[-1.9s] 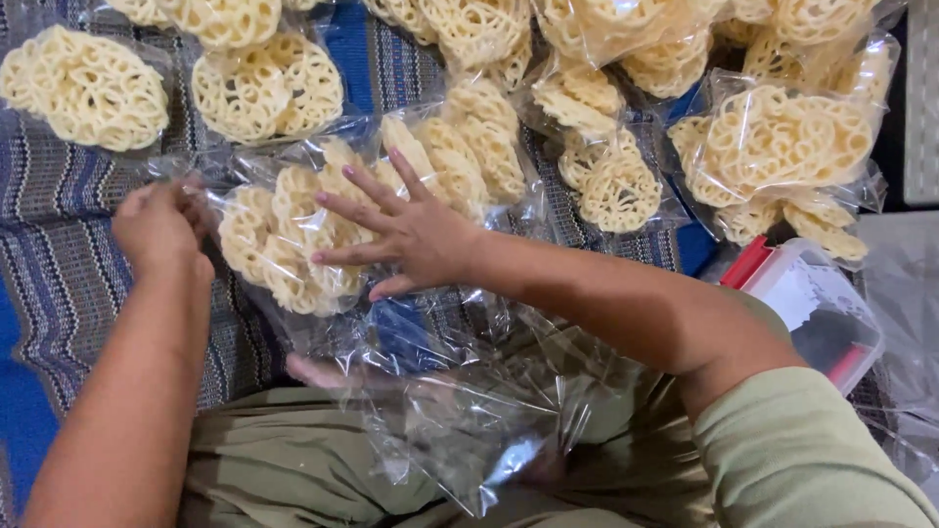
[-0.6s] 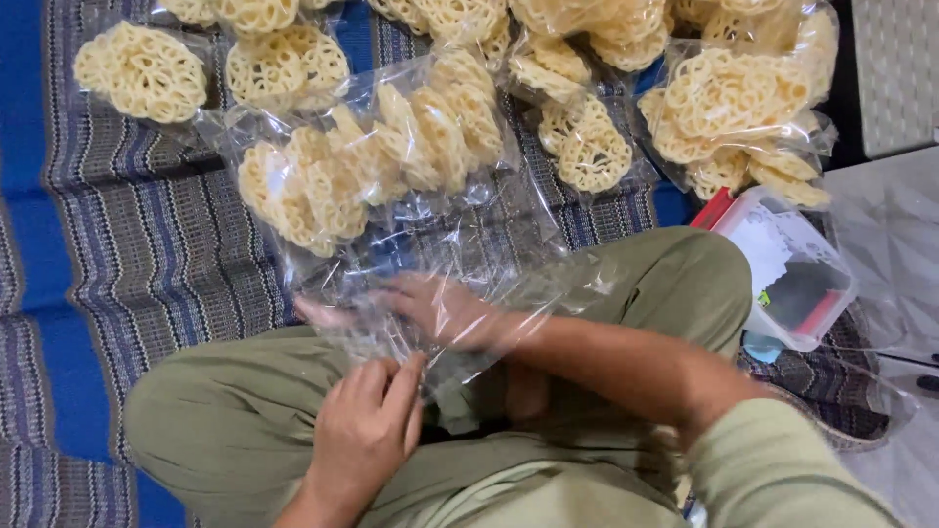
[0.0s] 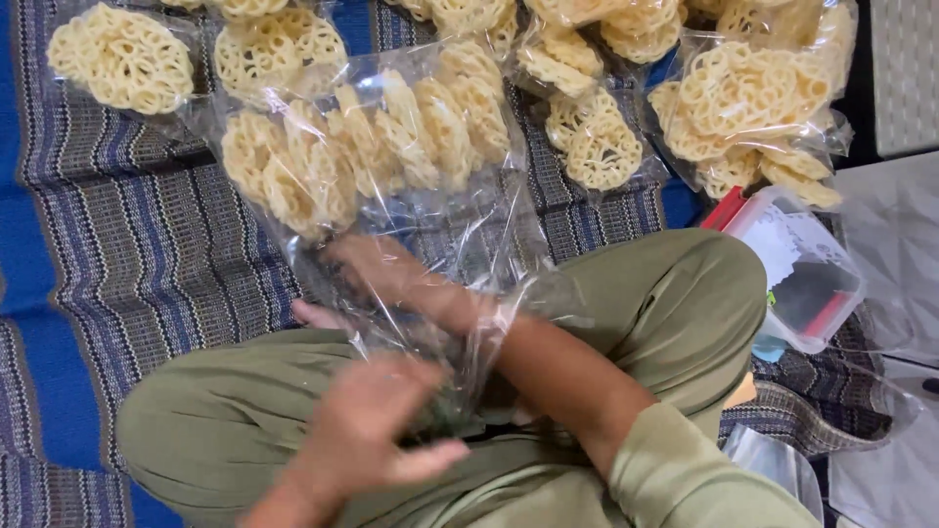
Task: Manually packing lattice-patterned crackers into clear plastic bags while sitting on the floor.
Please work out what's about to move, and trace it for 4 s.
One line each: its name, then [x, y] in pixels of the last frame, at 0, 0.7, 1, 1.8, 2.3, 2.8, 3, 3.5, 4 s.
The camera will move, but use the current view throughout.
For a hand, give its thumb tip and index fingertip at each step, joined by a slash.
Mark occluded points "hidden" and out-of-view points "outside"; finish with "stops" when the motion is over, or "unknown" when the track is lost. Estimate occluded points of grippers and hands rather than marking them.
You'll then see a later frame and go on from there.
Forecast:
large clear plastic bag of cracker packets: [396, 227] [403, 227] [401, 222] [401, 213] [422, 208] [433, 205] [425, 207] stops
small packet of lattice crackers: [738, 97] [738, 97] [738, 97] [738, 97] [738, 97] [737, 104] [734, 106] [749, 178] [580, 367]
left hand: [442, 422]/[437, 355] [432, 149]/[415, 93] [498, 138]/[494, 87] [487, 149]/[484, 96] [483, 146]/[477, 96] [511, 169]/[503, 96] [519, 319]/[527, 249] [567, 393]/[554, 293] [567, 416]/[521, 318]
right hand: [349, 268]/[327, 254] [443, 231]/[442, 232] [465, 190]/[492, 174] [466, 159]/[488, 106] [528, 275]/[566, 212] [759, 165]/[806, 87] [769, 160]/[788, 85] [766, 269]/[731, 239] [746, 399]/[639, 306]

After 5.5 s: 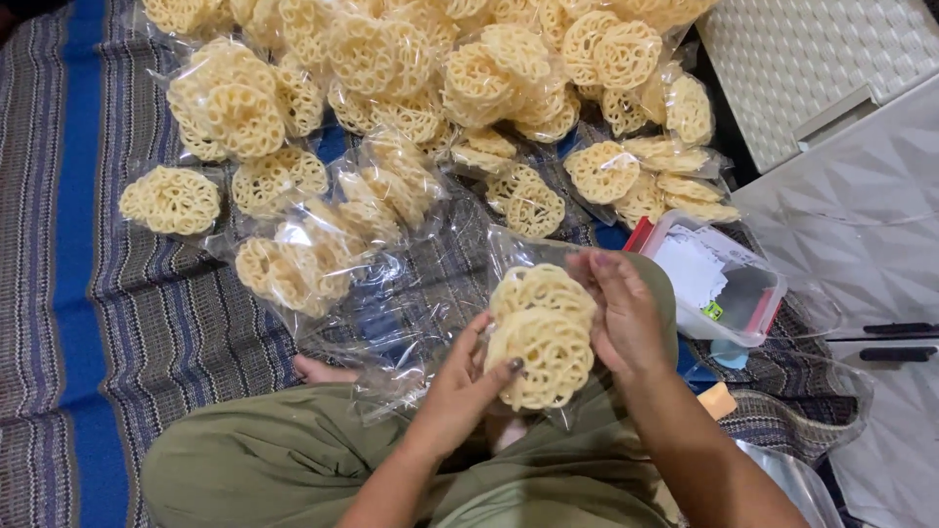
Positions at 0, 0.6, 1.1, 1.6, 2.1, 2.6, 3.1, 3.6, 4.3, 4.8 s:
large clear plastic bag of cracker packets: [384, 264] [384, 264] [382, 270] [377, 255] [380, 254] [360, 261] [375, 262] [377, 269] [360, 274] [354, 271]
small packet of lattice crackers: [540, 334] [598, 388] [586, 300] [644, 233] [500, 342] [460, 299] [432, 269] [453, 258] [389, 211] [435, 232]
left hand: [510, 371]/[489, 312] [556, 402]/[568, 384] [486, 372]/[502, 392] [456, 313]/[457, 285] [468, 290]/[467, 260] [470, 296]/[483, 277] [486, 295]/[491, 270] [521, 378]/[521, 338] [282, 301]/[224, 320] [402, 262]/[378, 224]
right hand: [607, 261]/[592, 250] [627, 416]/[613, 385] [615, 295]/[613, 285] [659, 235]/[675, 219] [524, 342]/[508, 324] [474, 343]/[470, 338] [460, 293]/[459, 287] [448, 256]/[457, 242] [385, 223]/[389, 190] [437, 259]/[430, 240]

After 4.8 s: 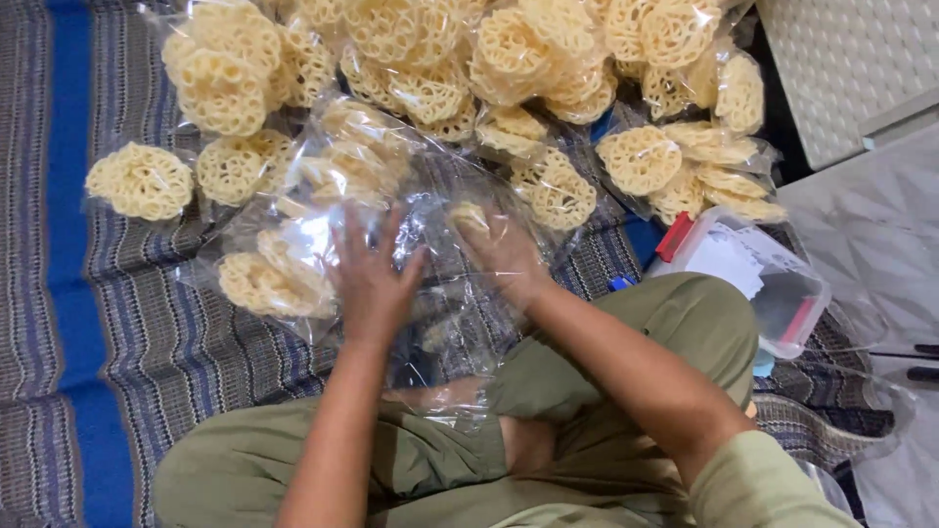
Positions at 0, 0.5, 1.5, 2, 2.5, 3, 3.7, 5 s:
small packet of lattice crackers: [471, 223] [450, 191] [458, 189] stops
small packet of lattice crackers: [676, 195] [676, 195] [676, 195] [676, 195] [676, 195] [666, 209] [711, 143] hidden
small packet of lattice crackers: [511, 131] [511, 131] [511, 131] [511, 131] [511, 131] [511, 131] [511, 131] [549, 132]
small packet of lattice crackers: [638, 158] [638, 158] [638, 158] [637, 145] [663, 141] stops
left hand: [434, 256]/[409, 211] [542, 262]/[538, 258] [540, 295]/[538, 266] [548, 425]/[562, 401] [547, 426]/[561, 406] [552, 427]/[565, 407] [555, 436]/[573, 417] unknown
right hand: [465, 247]/[459, 226] [453, 218]/[424, 194] [566, 259]/[572, 250] [640, 184]/[637, 145] [669, 201]/[680, 196] [654, 255]/[690, 243] [772, 158]/[753, 163] [580, 153]/[567, 130]

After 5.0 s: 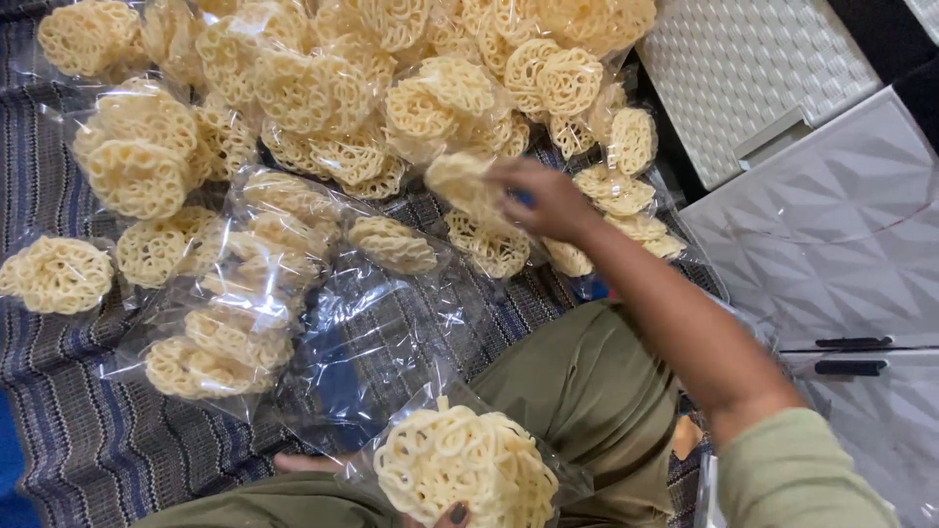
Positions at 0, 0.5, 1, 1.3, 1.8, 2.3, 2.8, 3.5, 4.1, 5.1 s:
small packet of lattice crackers: hidden hidden [474, 454] [493, 447] outside outside outside [565, 436] [626, 380] [420, 350]
small packet of lattice crackers: [469, 185] [435, 133] stops
small packet of lattice crackers: [566, 254] [566, 254] [548, 213] [551, 228] stops
right hand: [500, 201]/[486, 181] [500, 91]/[509, 31] [561, 243]/[561, 185] [540, 315]/[503, 295] [528, 389]/[501, 384] [606, 369]/[570, 345] [596, 450]/[563, 454] [660, 318]/[621, 319] [738, 297]/[707, 292] [470, 319]/[448, 314]

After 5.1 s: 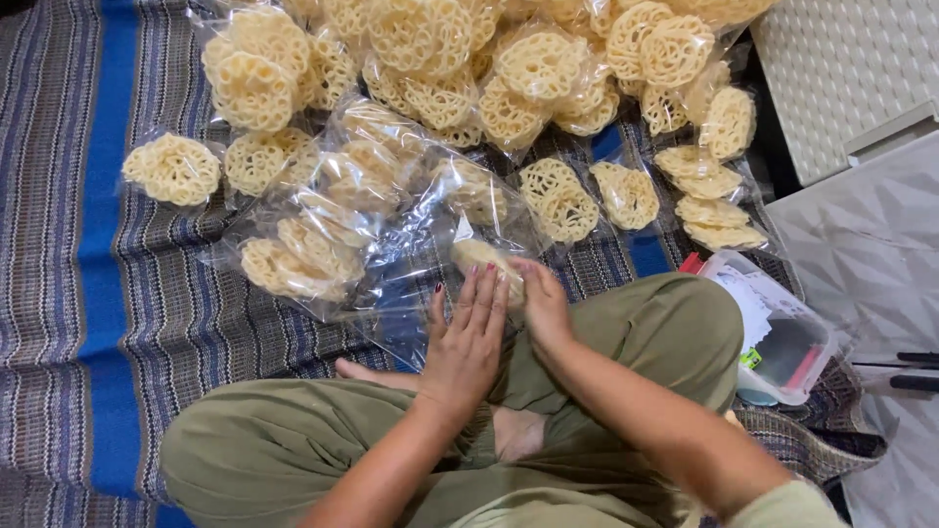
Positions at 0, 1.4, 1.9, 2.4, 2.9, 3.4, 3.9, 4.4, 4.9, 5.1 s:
large clear plastic bag of cracker packets: [389, 242] [388, 235] [401, 229] [391, 223] stops
small packet of lattice crackers: [490, 270] [450, 203] [461, 206] stops
small packet of lattice crackers: [717, 223] [717, 223] [717, 223] [709, 211] [711, 193] [511, 327] [530, 375] [537, 366] [544, 363] [544, 353]
left hand: [490, 318]/[505, 279] [493, 352]/[510, 300] [513, 376]/[522, 334] [542, 393]/[550, 365] [562, 385]/[582, 366] [488, 369]/[479, 326] [500, 407]/[497, 347] [515, 393]/[512, 344] [534, 382]/[509, 318] [517, 366]/[513, 323]
right hand: [529, 268]/[508, 262] [464, 237]/[425, 216] [554, 325]/[530, 298] [700, 250]/[714, 218] [749, 205]/[753, 199] [510, 486]/[501, 475] [593, 299]/[582, 268] [612, 255]/[609, 242] [499, 266]/[504, 266] [497, 252]/[496, 248]

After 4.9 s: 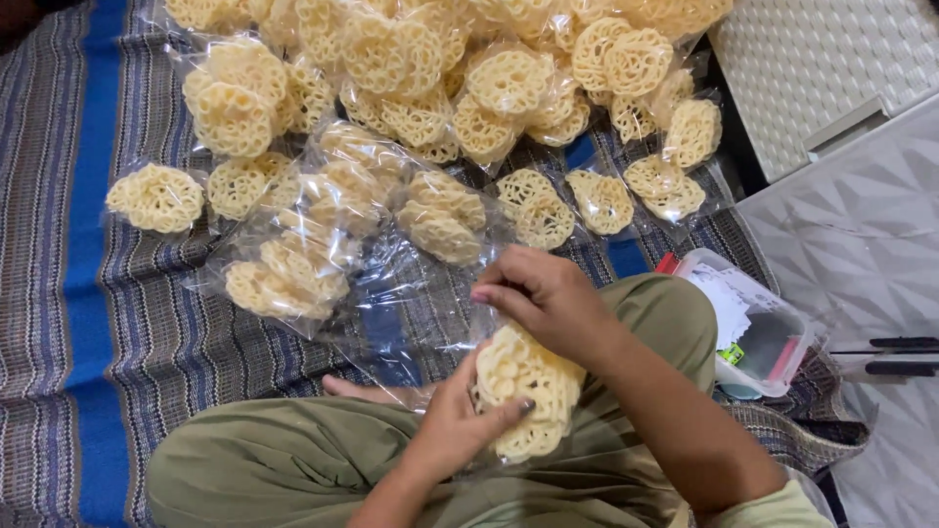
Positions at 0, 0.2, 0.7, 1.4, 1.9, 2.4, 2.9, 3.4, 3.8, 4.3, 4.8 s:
small packet of lattice crackers: [525, 390] [526, 380] [520, 374] [543, 393] [549, 402] [602, 367] [521, 314] [443, 272] [426, 261] [418, 259] [404, 276]
left hand: [520, 407]/[496, 342] [504, 391]/[500, 346] [501, 402]/[498, 348] [515, 414]/[513, 344] [510, 392]/[541, 376] [486, 346]/[517, 346] [492, 356]/[471, 309] [494, 361]/[465, 314] [503, 370]/[475, 326] [504, 371]/[474, 327] [508, 377]/[492, 332]
right hand: [479, 294]/[485, 293] [477, 279]/[477, 275] [511, 272]/[503, 274] [537, 303]/[544, 306] [615, 358]/[582, 292] [664, 365]/[639, 334] [561, 328]/[548, 298] [460, 291]/[473, 277] [447, 283]/[484, 265] [422, 277]/[495, 236] [441, 316]/[497, 258]

